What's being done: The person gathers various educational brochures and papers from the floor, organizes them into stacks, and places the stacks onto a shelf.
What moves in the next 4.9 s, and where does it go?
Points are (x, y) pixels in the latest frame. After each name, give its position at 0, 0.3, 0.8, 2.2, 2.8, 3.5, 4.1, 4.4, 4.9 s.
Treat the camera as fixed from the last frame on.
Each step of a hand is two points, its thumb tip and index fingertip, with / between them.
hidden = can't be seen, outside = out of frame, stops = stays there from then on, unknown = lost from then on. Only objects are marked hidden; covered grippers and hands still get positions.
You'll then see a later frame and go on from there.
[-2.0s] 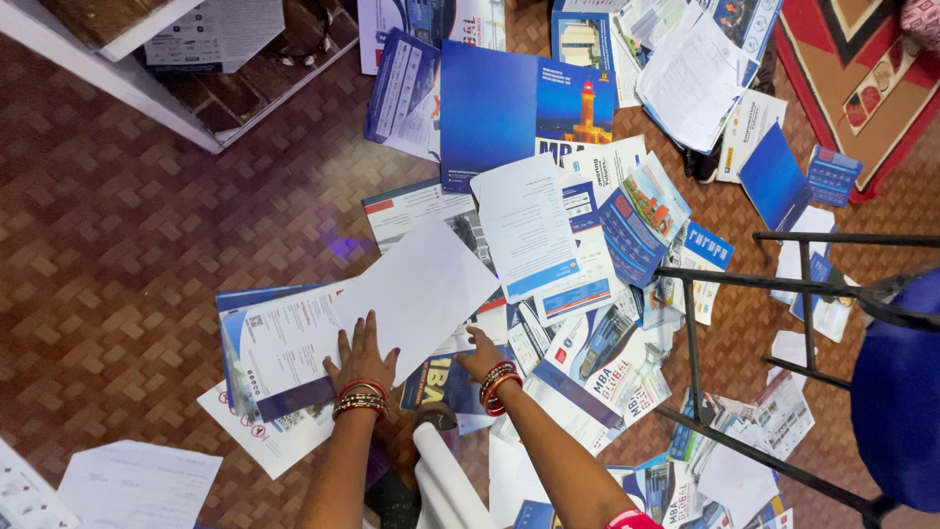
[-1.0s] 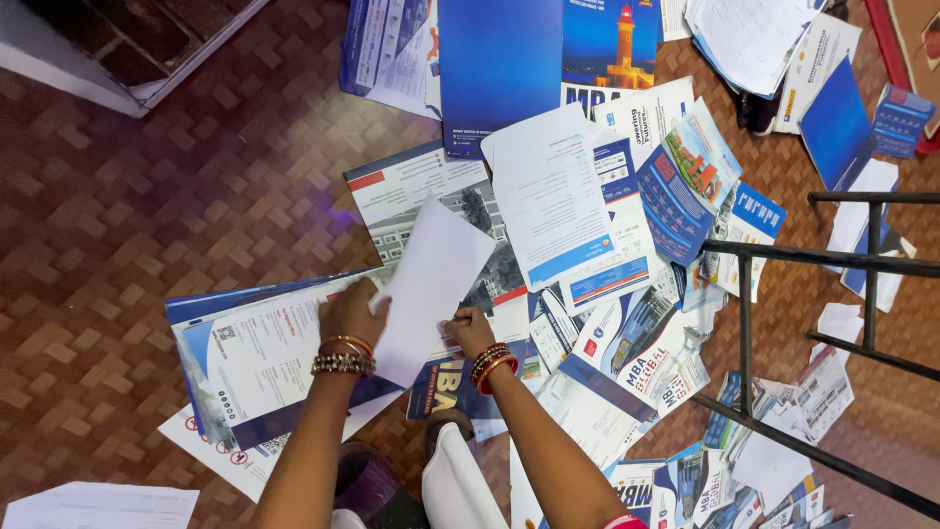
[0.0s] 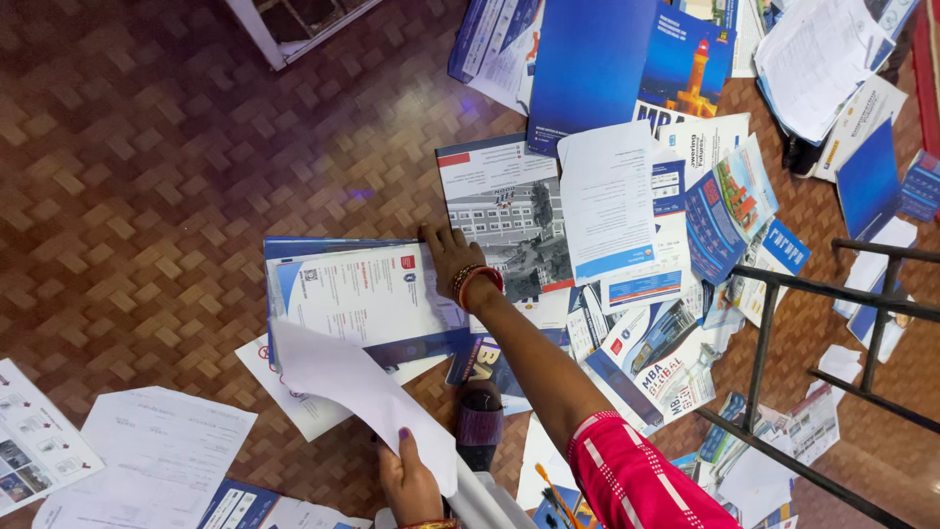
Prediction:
white paper sheet: (360, 389) (371, 394) (323, 433) (568, 449) (426, 333) hidden hidden hidden hidden
stack of blue and white brochures: (364, 301) (361, 311) (416, 372) outside (451, 383) (454, 395) (424, 449) (400, 441) (328, 478)
left hand: (403, 432)/(403, 417) (402, 431)/(408, 421) (371, 472)/(373, 459) outside/(484, 496) (375, 371)/(367, 349) (427, 415)/(410, 397) (413, 482)/(388, 455) (412, 475)/(400, 449) (386, 506)/(380, 490)
right hand: (446, 275)/(432, 227) (444, 299)/(435, 258) (500, 392)/(482, 356) (612, 387)/(586, 327) (505, 323)/(495, 316) (497, 375)/(496, 346) (477, 395)/(464, 350) (458, 375)/(453, 319) (440, 309)/(432, 259)

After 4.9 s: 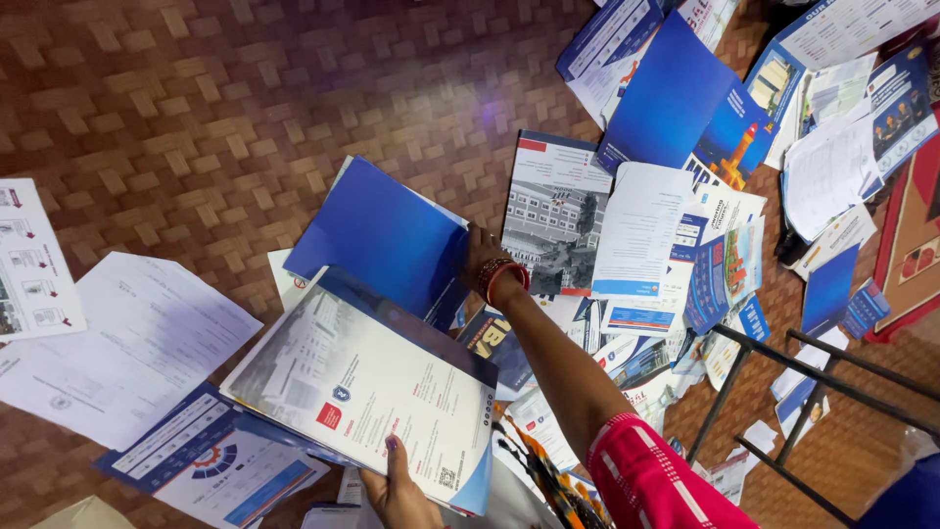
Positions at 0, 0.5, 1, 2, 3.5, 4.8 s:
stack of blue and white brochures: (367, 389) (366, 378) (307, 398) (308, 413) (314, 405) (566, 388)
blue MBA lighthouse brochure: (382, 242) (376, 247) (359, 348) (332, 367) (228, 345) hidden
white Global MBA brochure: hidden (404, 242) (404, 242) (385, 274) (318, 395) hidden
blue Lexicon brochure with white back: (285, 276) (285, 276) (285, 276) (285, 276) (376, 296) (528, 371)
left hand: (394, 439)/(384, 425) (385, 416)/(381, 407) (384, 411)/(375, 402) (362, 423)/(342, 409) (351, 429)/(328, 424) (455, 426)/(463, 383)
right hand: (464, 277)/(471, 227) (451, 287)/(442, 257) (432, 469)/(396, 405) (470, 319)/(448, 289) (443, 285)/(431, 271) (534, 370)/(523, 315)

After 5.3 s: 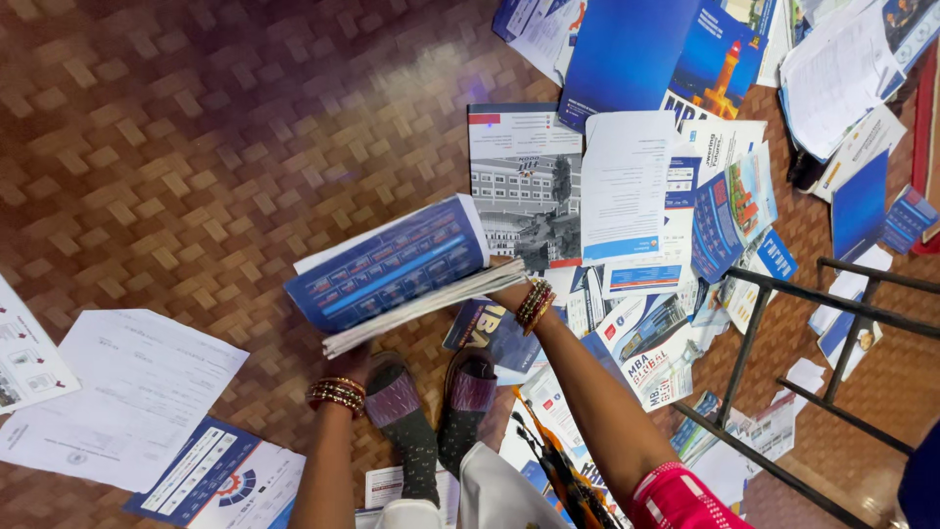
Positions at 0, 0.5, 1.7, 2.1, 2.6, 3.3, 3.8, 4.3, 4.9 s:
stack of blue and white brochures: (411, 291) (398, 322) (567, 386) outside hidden hidden hidden hidden hidden
blue Lexicon brochure with white back: (389, 272) (399, 315) (643, 456) outside hidden hidden hidden hidden hidden
left hand: (376, 334)/(363, 324) (365, 347)/(356, 340) outside/(482, 516) unknown
right hand: (468, 290)/(466, 270) (447, 311)/(459, 291) outside unknown

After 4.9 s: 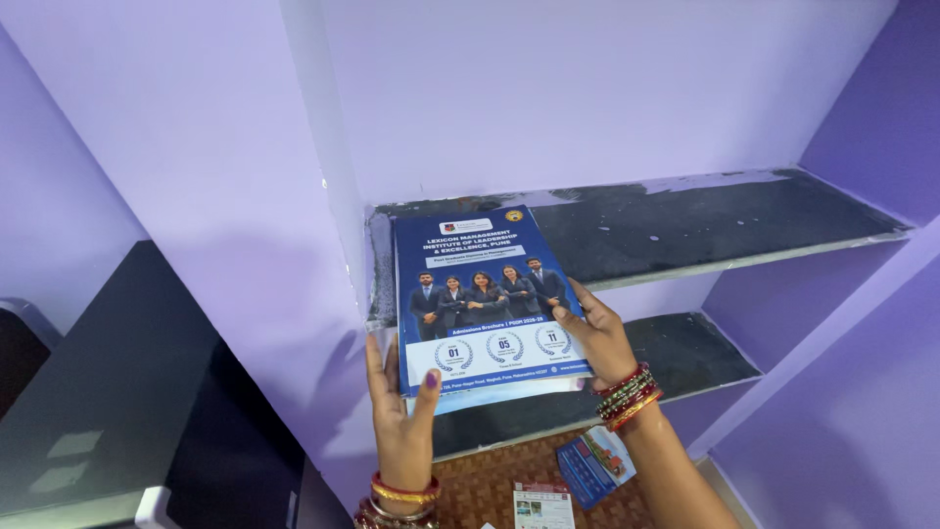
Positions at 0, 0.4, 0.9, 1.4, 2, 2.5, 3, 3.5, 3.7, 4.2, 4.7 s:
stack of blue and white brochures: (482, 306) (486, 313) (488, 321) (478, 302) (472, 302) (475, 294) (482, 284) hidden hidden hidden hidden
blue Lexicon brochure with white back: (482, 298) (486, 306) (489, 311) (479, 295) (473, 294) (473, 282) (454, 261) hidden hidden hidden hidden
left hand: (430, 374)/(384, 336) (476, 400)/(422, 352) (508, 456)/(449, 425) (463, 395)/(468, 368) (446, 394)/(460, 365) (451, 415)/(465, 386) outside outside outside outside outside
right hand: (558, 312)/(557, 282) (563, 308)/(574, 281) (545, 442)/(531, 377) (552, 382)/(523, 348) (555, 428)/(534, 373) (567, 440)/(589, 351) outside/(596, 518) outside outside outside outside

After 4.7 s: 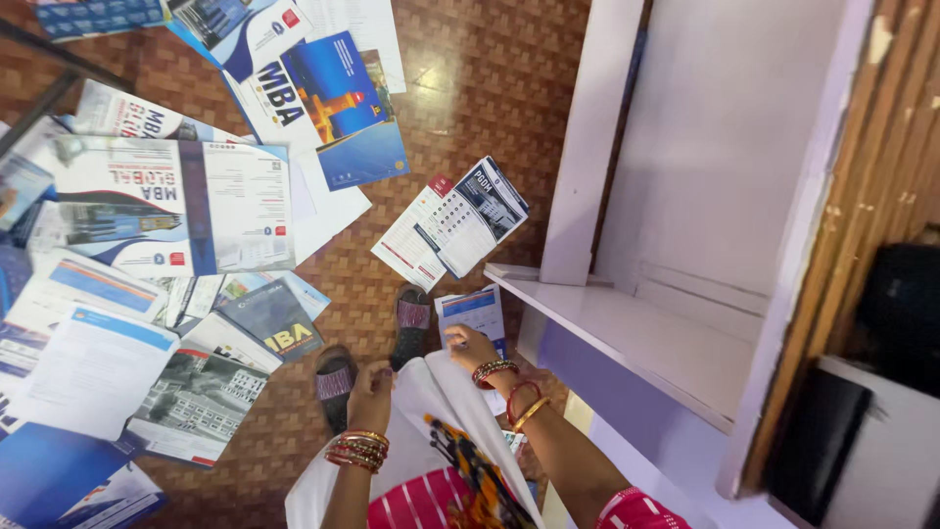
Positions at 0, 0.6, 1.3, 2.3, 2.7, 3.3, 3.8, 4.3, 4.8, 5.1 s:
navy and white PGDM brochure bundle: (473, 217) (474, 209) (457, 211) (310, 293) (304, 322) (248, 441) (284, 525) (310, 508) (287, 516) (285, 515)
white flyer with maroon band: (410, 242) (410, 242) (410, 242) (435, 225) (372, 233) (295, 395) (307, 459) (309, 447) (289, 452) (292, 505)
brochure with grey building photo: (198, 404) (198, 404) (198, 404) (198, 404) (198, 404) (198, 404) (198, 404) (194, 411) (167, 475) (245, 491)
left hand: (387, 371)/(384, 365) (398, 261)/(397, 259) (394, 257)/(391, 261) (332, 329)/(334, 323) (325, 346)/(326, 338) (304, 422)/(304, 413) (327, 476)/(332, 467) (319, 464)/(322, 456) (301, 468)/(305, 459) (305, 466)/(305, 456)
right hand: (451, 349)/(445, 329) (432, 256)/(440, 237) (432, 250)/(428, 242) (388, 249)/(427, 226) (379, 287)/(366, 261) (321, 425)/(298, 417) (285, 374)/(256, 371) (264, 386)/(224, 404) (239, 429)/(216, 434) (286, 471)/(268, 470)

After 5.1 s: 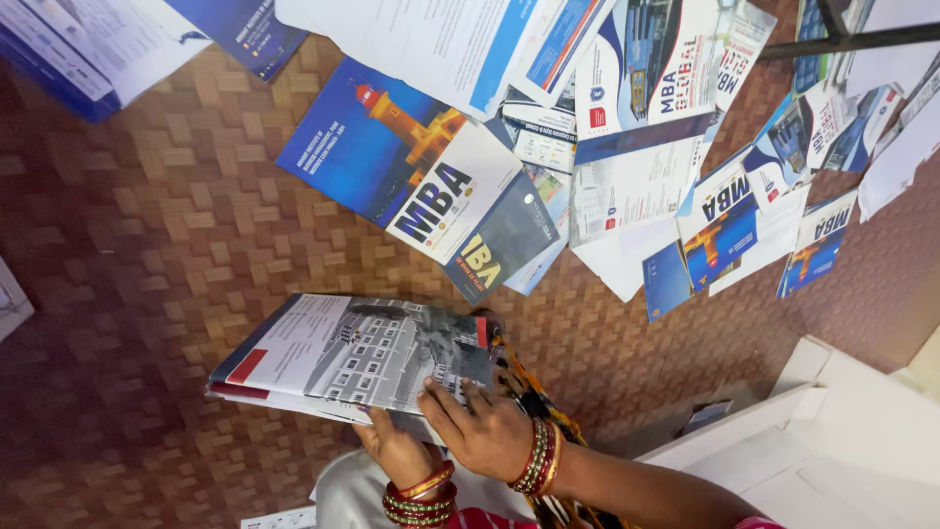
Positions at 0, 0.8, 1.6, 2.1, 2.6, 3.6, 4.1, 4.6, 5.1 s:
navy and white PGDM brochure bundle: (214, 389) (235, 380) (225, 391) (221, 394) (245, 388) (246, 381) (250, 383) stops
white flyer with maroon band: (242, 391) (232, 357) (228, 369) (216, 370) hidden hidden hidden hidden hidden
brochure with grey building photo: (360, 357) (362, 340) (352, 349) (270, 386) hidden hidden hidden hidden hidden
blue MBA lighthouse brochure: (399, 159) (403, 168) (401, 167) (338, 342) (335, 347) (343, 325) (267, 291) (276, 283) (280, 279)
dark grey MBA brochure with woman portrait: (502, 240) (502, 240) (502, 240) (502, 240) (467, 200) (438, 236) (347, 319) (351, 328) (351, 329)
blue leaflet with orange building photo: (548, 213) (548, 213) (548, 213) (548, 213) (548, 213) (548, 213) (548, 213) (471, 213) (454, 217)
left hand: (373, 401)/(370, 380) (383, 391)/(357, 380) (377, 398)/(352, 388) (357, 409)/(356, 393) (366, 397)/(348, 390) (368, 391)/(352, 388) stops
right hand: (444, 422)/(430, 388) (457, 269)/(444, 226) (459, 259)/(449, 226) (415, 453)/(393, 415) (481, 287)/(477, 248) (511, 297)/(492, 258) (397, 430)/(372, 372) (520, 225)/(551, 176) (501, 237)/(534, 214)

